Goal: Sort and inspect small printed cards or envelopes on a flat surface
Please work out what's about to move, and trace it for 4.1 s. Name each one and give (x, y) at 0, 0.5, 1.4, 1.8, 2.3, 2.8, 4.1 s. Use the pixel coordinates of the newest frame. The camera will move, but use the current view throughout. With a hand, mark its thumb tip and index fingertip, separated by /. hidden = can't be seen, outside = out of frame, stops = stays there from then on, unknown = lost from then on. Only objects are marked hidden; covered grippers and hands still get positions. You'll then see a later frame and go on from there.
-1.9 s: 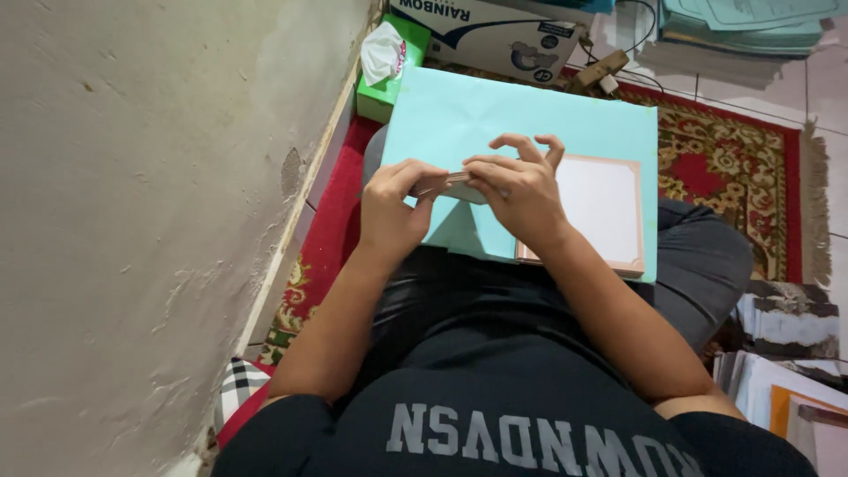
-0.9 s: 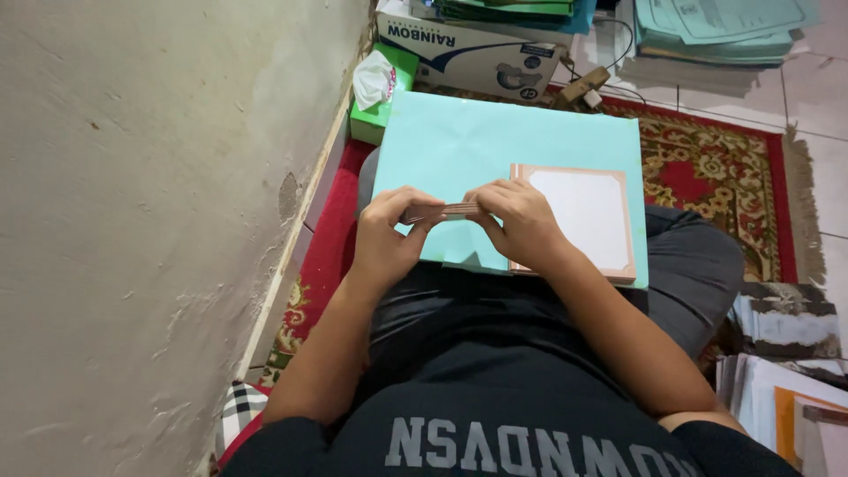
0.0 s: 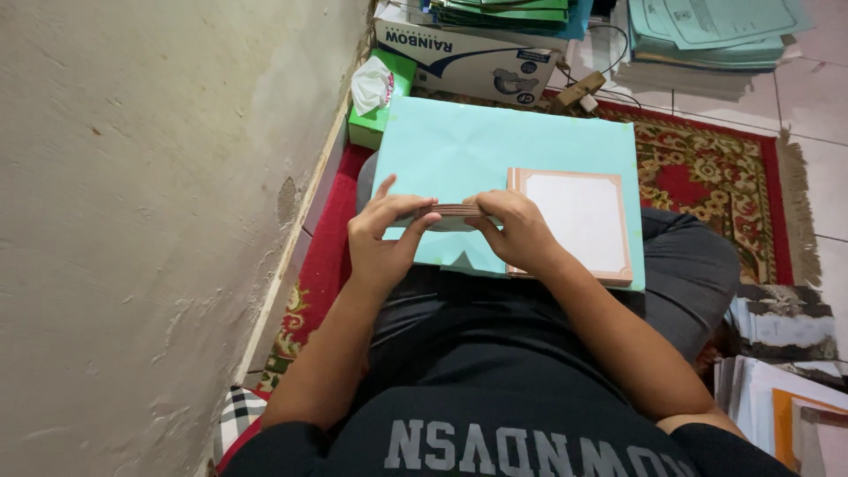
stack of folded brown-bordered cards: (450, 213) (453, 192) (425, 167) (460, 131) (454, 129) (459, 124) (459, 124)
left hand: (441, 213)/(434, 200) (445, 211)/(433, 211) (412, 180)/(396, 174) (407, 134)/(407, 131) (403, 133)/(401, 133) (528, 176)/(563, 178) (581, 281)/(585, 224)
right hand: (464, 216)/(478, 220) (465, 203)/(467, 205) (463, 195)/(467, 202) (493, 143)/(509, 138) (489, 144)/(507, 140) (534, 171)/(538, 134) (580, 250)/(625, 224)

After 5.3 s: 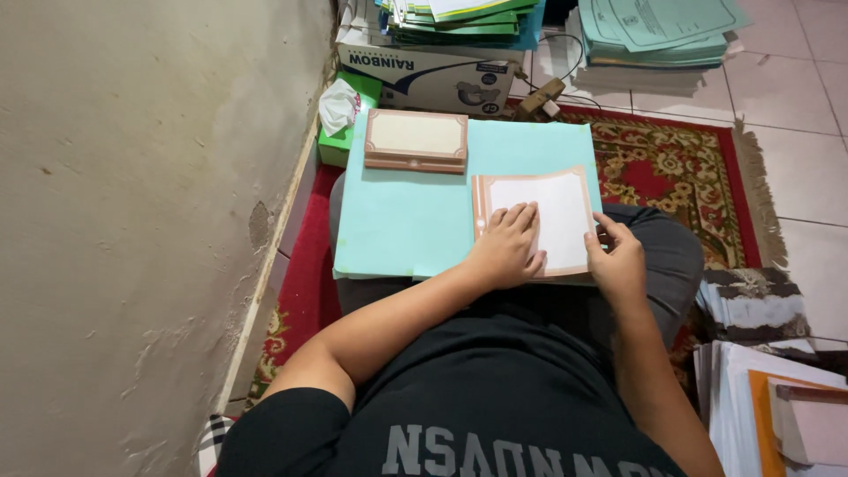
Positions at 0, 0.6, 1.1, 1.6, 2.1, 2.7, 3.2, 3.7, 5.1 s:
brown-bordered invitation card: (535, 225) (533, 224) (532, 225) (532, 224) (534, 224) (535, 224) (535, 222) (534, 221) (506, 229)
left hand: (543, 256)/(538, 216) (539, 253)/(545, 221) (544, 259)/(548, 229) (540, 254)/(542, 220) (537, 249)/(542, 221) (539, 256)/(537, 220) (536, 251)/(535, 217) (538, 274)/(539, 226) (532, 219)/(535, 189)
right hand: (590, 234)/(596, 214) (591, 236)/(591, 211) (591, 236)/(591, 214) (584, 231)/(585, 215) (593, 226)/(579, 222) (592, 226)/(571, 225) (592, 230)/(574, 228) (588, 226)/(566, 224) (535, 277)/(519, 247)

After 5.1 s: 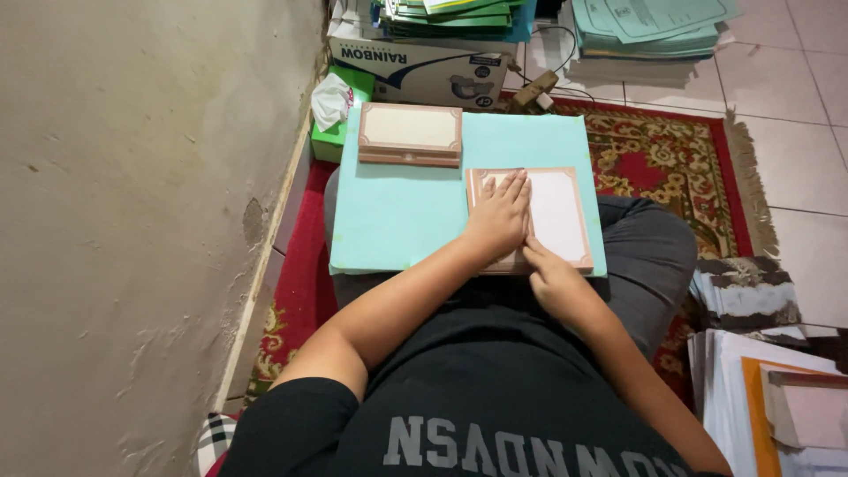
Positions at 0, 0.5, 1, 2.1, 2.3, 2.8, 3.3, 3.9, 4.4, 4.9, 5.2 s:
left hand: (525, 212)/(528, 182) (523, 210)/(519, 179) (518, 214)/(518, 179) (518, 211)/(514, 180) (517, 213)/(514, 180) (517, 212)/(514, 178) (516, 212)/(515, 178) (521, 210)/(521, 176) (517, 210)/(520, 175) (521, 207)/(520, 174) (517, 205)/(510, 172)
right hand: (529, 269)/(513, 240) (533, 237)/(524, 202) (530, 206)/(520, 174) (533, 245)/(524, 209) (528, 214)/(522, 180) (540, 254)/(528, 216) (534, 229)/(525, 191) (533, 230)/(525, 194) (531, 227)/(523, 191) (530, 250)/(528, 216) (523, 210)/(520, 177)

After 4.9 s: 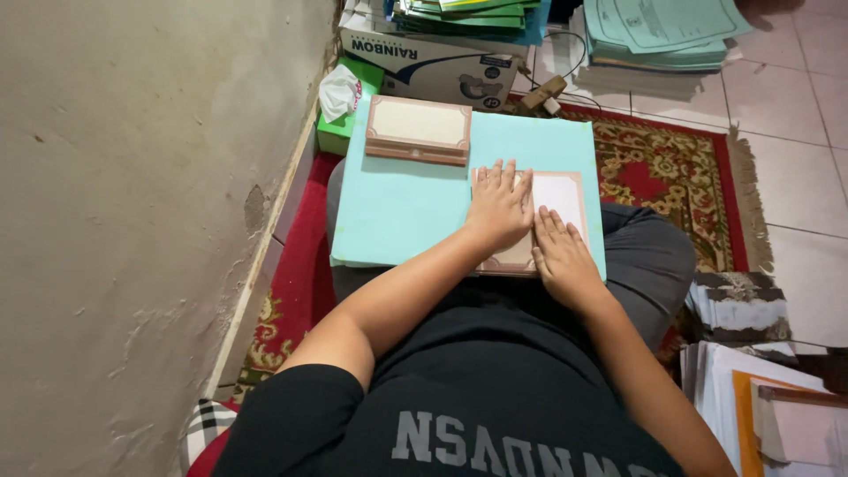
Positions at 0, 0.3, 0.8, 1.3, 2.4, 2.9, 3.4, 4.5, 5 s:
brown-bordered invitation card: (504, 223) (502, 222) (504, 222) (502, 222) (501, 222) (504, 223) (502, 222) (498, 217) (409, 218)
left hand: (528, 206)/(528, 173) (524, 204)/(519, 170) (520, 202)/(520, 171) (519, 204)/(520, 171) (521, 204)/(530, 177) (525, 204)/(530, 175) (527, 206)/(527, 180) (521, 283)/(528, 251) (431, 258)/(452, 234)
right hand: (533, 250)/(533, 216) (529, 209)/(527, 177) (533, 230)/(524, 198) (532, 246)/(524, 211) (532, 247)/(530, 212) (536, 239)/(533, 206) (530, 221)/(528, 188) (553, 208)/(561, 165) (550, 211)/(552, 173)

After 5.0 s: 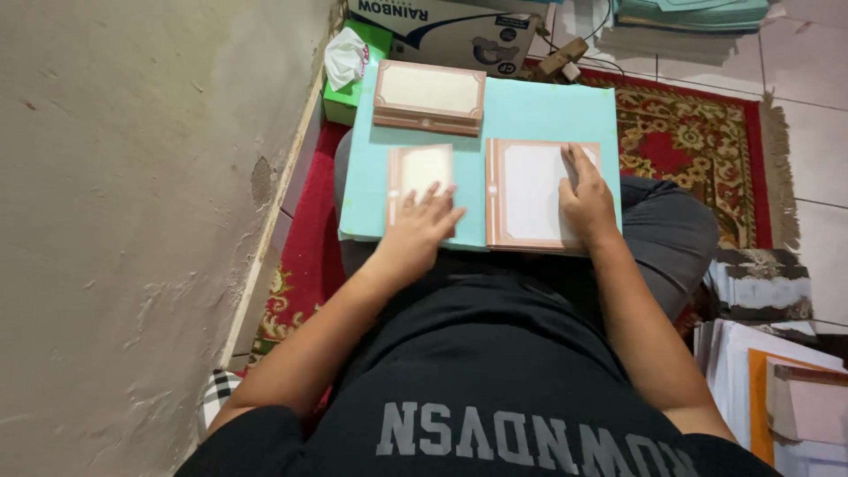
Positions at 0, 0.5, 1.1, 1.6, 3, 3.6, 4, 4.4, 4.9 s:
brown-bordered invitation card: (420, 192) (404, 187) stops
left hand: (443, 234)/(465, 209) (568, 201)/(588, 167) (558, 232)/(553, 180) (552, 221)/(554, 182) (568, 192)/(549, 191) (562, 195)/(549, 184) (553, 245)/(548, 178) (549, 247)/(551, 179) (545, 208)/(548, 168)
right hand: (568, 185)/(572, 145) (562, 181)/(558, 161) (593, 196)/(607, 178) (590, 201)/(608, 181) (566, 216)/(580, 166) (590, 212)/(577, 204) (571, 218)/(571, 197) (579, 211)/(566, 188) (521, 257)/(537, 208)

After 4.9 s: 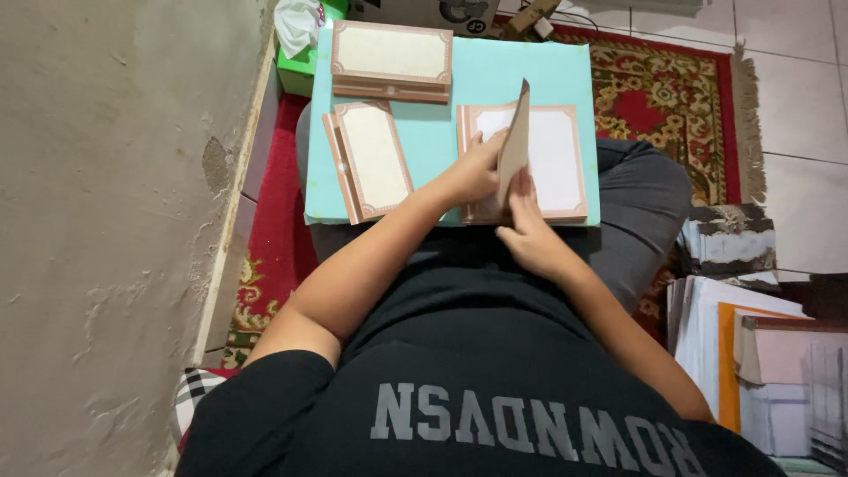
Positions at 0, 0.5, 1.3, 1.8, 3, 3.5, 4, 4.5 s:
left hand: (520, 177)/(522, 133) (515, 167)/(530, 138) (513, 152)/(511, 115) stops
right hand: (498, 230)/(512, 177) (487, 246)/(489, 197) (525, 173)/(518, 135) (523, 151)/(514, 112) (528, 178)/(516, 141) (529, 204)/(526, 161) (531, 198)/(524, 154) (528, 148)/(523, 110)

